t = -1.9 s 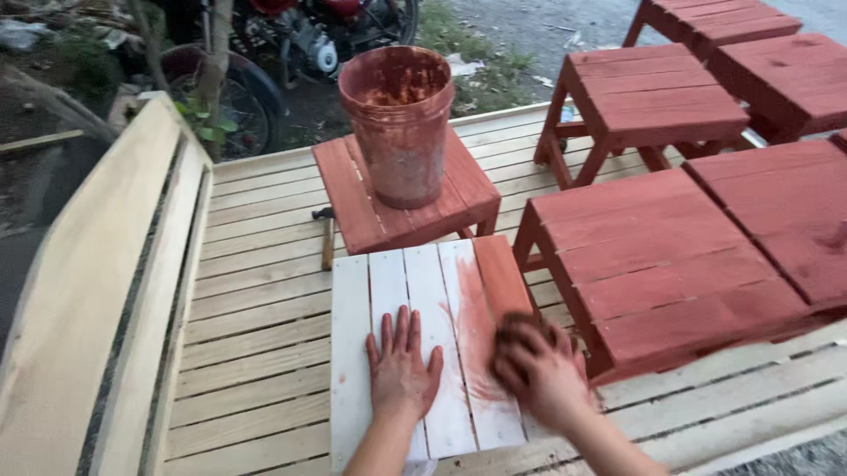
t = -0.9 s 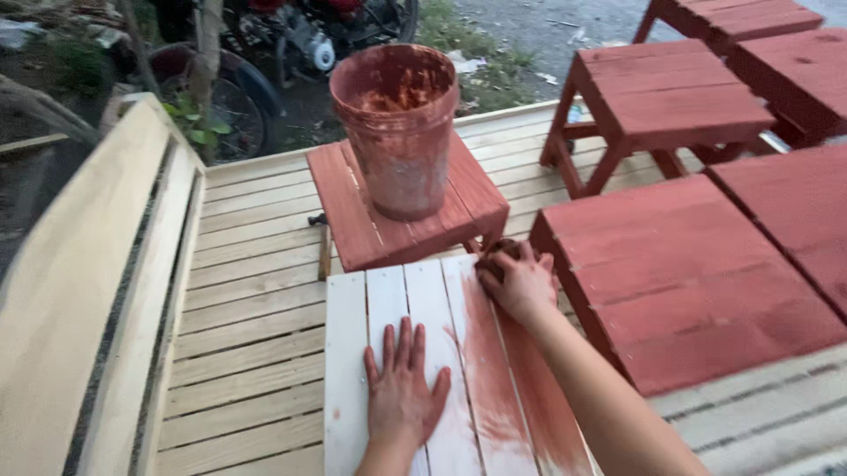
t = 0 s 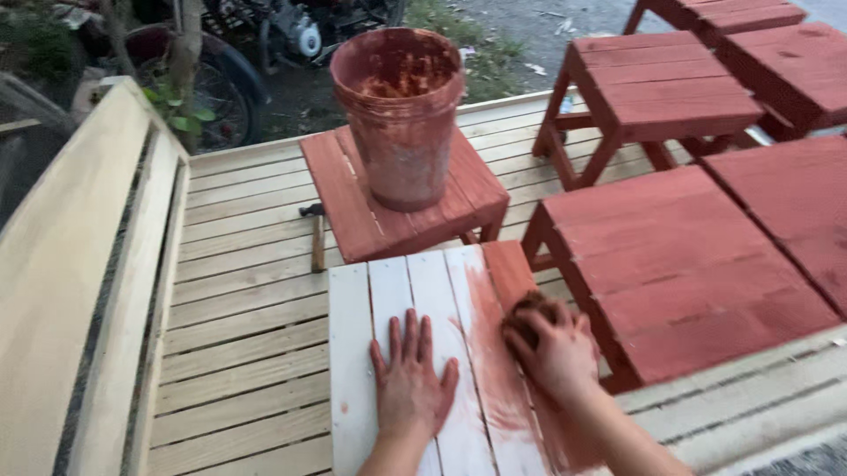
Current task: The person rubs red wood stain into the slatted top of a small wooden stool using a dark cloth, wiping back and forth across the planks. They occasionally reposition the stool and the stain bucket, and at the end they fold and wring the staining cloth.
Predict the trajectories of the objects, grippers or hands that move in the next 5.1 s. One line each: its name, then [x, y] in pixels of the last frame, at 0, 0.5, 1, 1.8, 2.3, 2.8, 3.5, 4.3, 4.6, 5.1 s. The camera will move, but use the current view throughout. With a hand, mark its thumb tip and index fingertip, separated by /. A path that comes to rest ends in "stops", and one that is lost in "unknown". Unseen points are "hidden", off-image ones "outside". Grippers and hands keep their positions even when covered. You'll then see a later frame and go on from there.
dark brown staining cloth: [532, 321] [499, 238] [564, 368] [515, 235] [544, 294] [581, 387] [517, 229] [588, 420] [551, 323] [508, 228]
left hand: [454, 363]/[421, 315] [459, 361]/[423, 317] [453, 340]/[422, 304] [458, 352]/[429, 305] [452, 346]/[425, 301] [452, 340]/[426, 298] [455, 352]/[428, 303] [451, 339]/[426, 297] [457, 344]/[431, 301] [455, 353]/[428, 311]
right hand: [508, 339]/[518, 318] [478, 246]/[499, 218] [550, 398]/[559, 342] [497, 238]/[521, 218] [526, 301]/[545, 271] [559, 393]/[577, 357] [506, 230]/[524, 218] [570, 428]/[579, 400] [532, 332]/[545, 309] [493, 235]/[504, 221]

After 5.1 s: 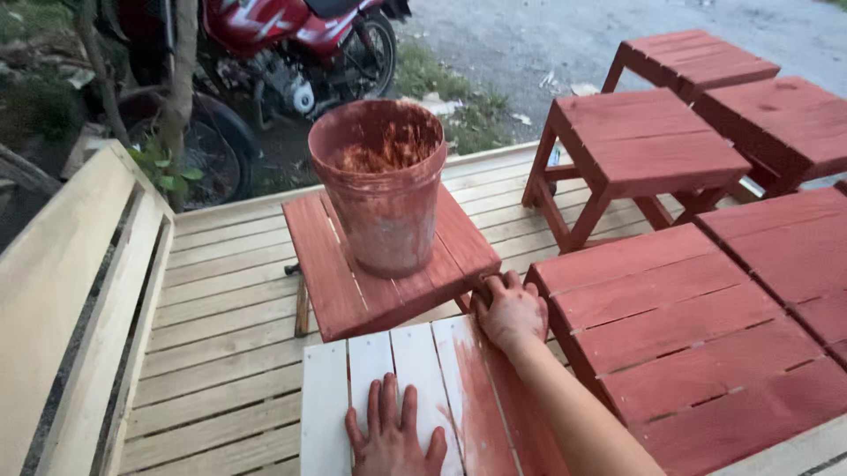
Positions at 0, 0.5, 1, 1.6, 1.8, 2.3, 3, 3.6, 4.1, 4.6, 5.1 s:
dark brown staining cloth: [488, 291] [519, 389] [535, 429] [481, 314] [482, 313] [525, 406] [484, 356] [485, 373] [501, 415] [479, 327] outside
left hand: [438, 435]/[408, 386] [432, 413]/[404, 373] [436, 411]/[409, 370] [451, 410]/[415, 368] [450, 412]/[412, 363] [451, 396]/[414, 348] [449, 395]/[414, 357] [428, 423]/[400, 382] stops
right hand: [473, 299]/[484, 283] [495, 440]/[492, 400] [514, 468]/[514, 422] [458, 333]/[479, 309] [456, 334]/[481, 303] [502, 407]/[518, 383] [459, 381]/[479, 349] [466, 411]/[475, 369] [488, 446]/[500, 383] [459, 345]/[480, 315] outside

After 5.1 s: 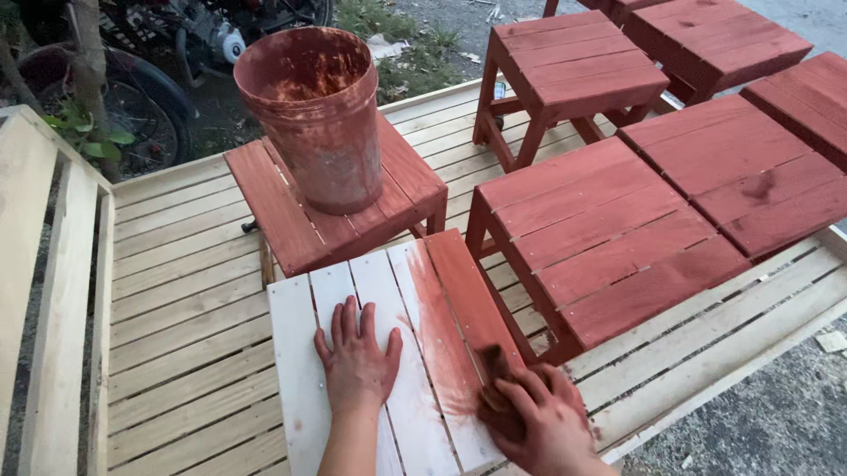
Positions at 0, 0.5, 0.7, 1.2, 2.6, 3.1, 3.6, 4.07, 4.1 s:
dark brown staining cloth: [506, 393] [454, 266] [435, 228] [477, 324] [482, 302] [493, 317] [444, 229] [491, 357] [495, 368]
right hand: [494, 428]/[497, 380] [439, 287]/[456, 258] [419, 244]/[443, 220] [466, 358]/[476, 311] [469, 315]/[493, 283] [476, 334]/[500, 296] [425, 240]/[441, 215] [482, 394]/[481, 350] [487, 407]/[485, 361]

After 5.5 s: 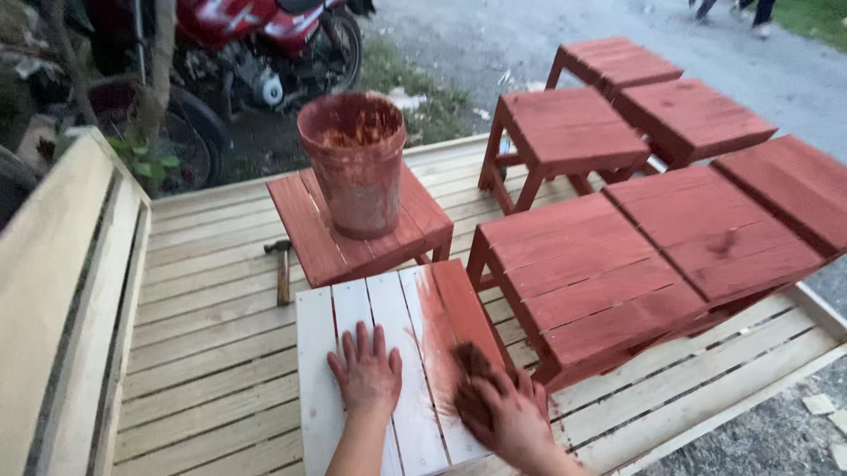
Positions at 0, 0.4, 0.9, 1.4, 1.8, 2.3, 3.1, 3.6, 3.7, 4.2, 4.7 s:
dark brown staining cloth: [475, 386] [479, 356] [425, 310] [400, 318] [397, 310] [406, 327] [371, 262] [399, 259] [382, 282] [372, 245] [391, 334]
left hand: [397, 349]/[377, 323] [387, 370]/[368, 329] [417, 296]/[401, 275] [357, 340]/[339, 296] [371, 299]/[354, 286] [335, 344]/[344, 331] [281, 265]/[285, 251] [315, 247]/[311, 227] [300, 242]/[305, 230] [297, 275]/[300, 264] [327, 347]/[322, 332]
right hand: [465, 420]/[467, 378] [486, 314]/[471, 310] [434, 249]/[405, 274] [420, 256]/[410, 271] [437, 274]/[423, 267] [424, 309]/[410, 316] [419, 215]/[418, 198] [446, 209]/[426, 189] [443, 210]/[429, 195] [462, 235]/[452, 227] [453, 309]/[447, 304]

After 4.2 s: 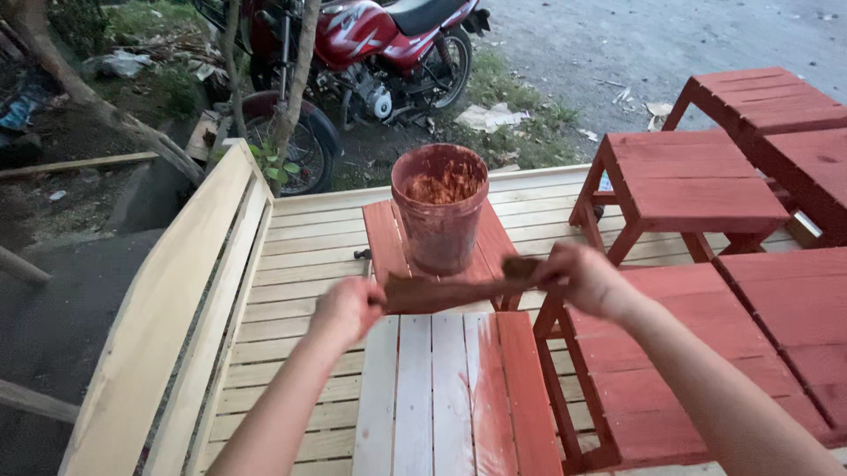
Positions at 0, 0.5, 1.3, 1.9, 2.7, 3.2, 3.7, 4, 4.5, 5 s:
dark brown staining cloth: [453, 291] [460, 377] [470, 379] [509, 301] [467, 362] [496, 379] [491, 344] [511, 411] [520, 409] [510, 352]
left hand: [381, 310]/[385, 299] [398, 377]/[396, 361] [436, 393]/[437, 364] [441, 332]/[438, 313] [428, 362]/[416, 334] [446, 393]/[425, 357] [444, 383]/[424, 349] [442, 380]/[421, 347] [444, 397]/[430, 361] [446, 400]/[432, 362]
right hand: [547, 293]/[537, 282] [528, 365]/[522, 356] [505, 362]/[515, 351] [501, 281]/[495, 271] [453, 403]/[437, 364] [475, 395]/[479, 350] [459, 371]/[480, 325] [481, 458]/[498, 391] [475, 434]/[482, 386] [472, 364]/[483, 328]

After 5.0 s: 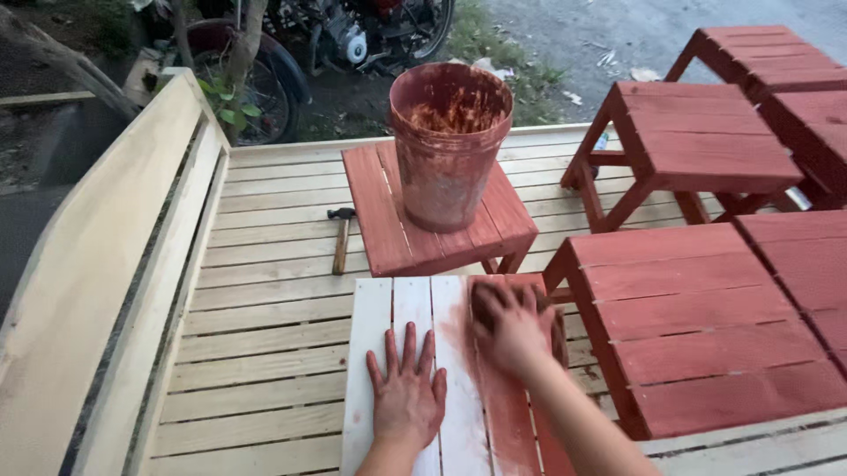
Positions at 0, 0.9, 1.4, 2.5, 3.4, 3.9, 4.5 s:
dark brown staining cloth: [510, 315] [511, 308] [529, 363] [534, 326] [535, 333] [523, 307] [538, 324]
right hand: [469, 328]/[479, 290] [469, 313]/[480, 279] [484, 368]/[498, 330] [497, 330]/[512, 295] [505, 349]/[520, 313] [494, 323]/[515, 288] [512, 337]/[541, 300]

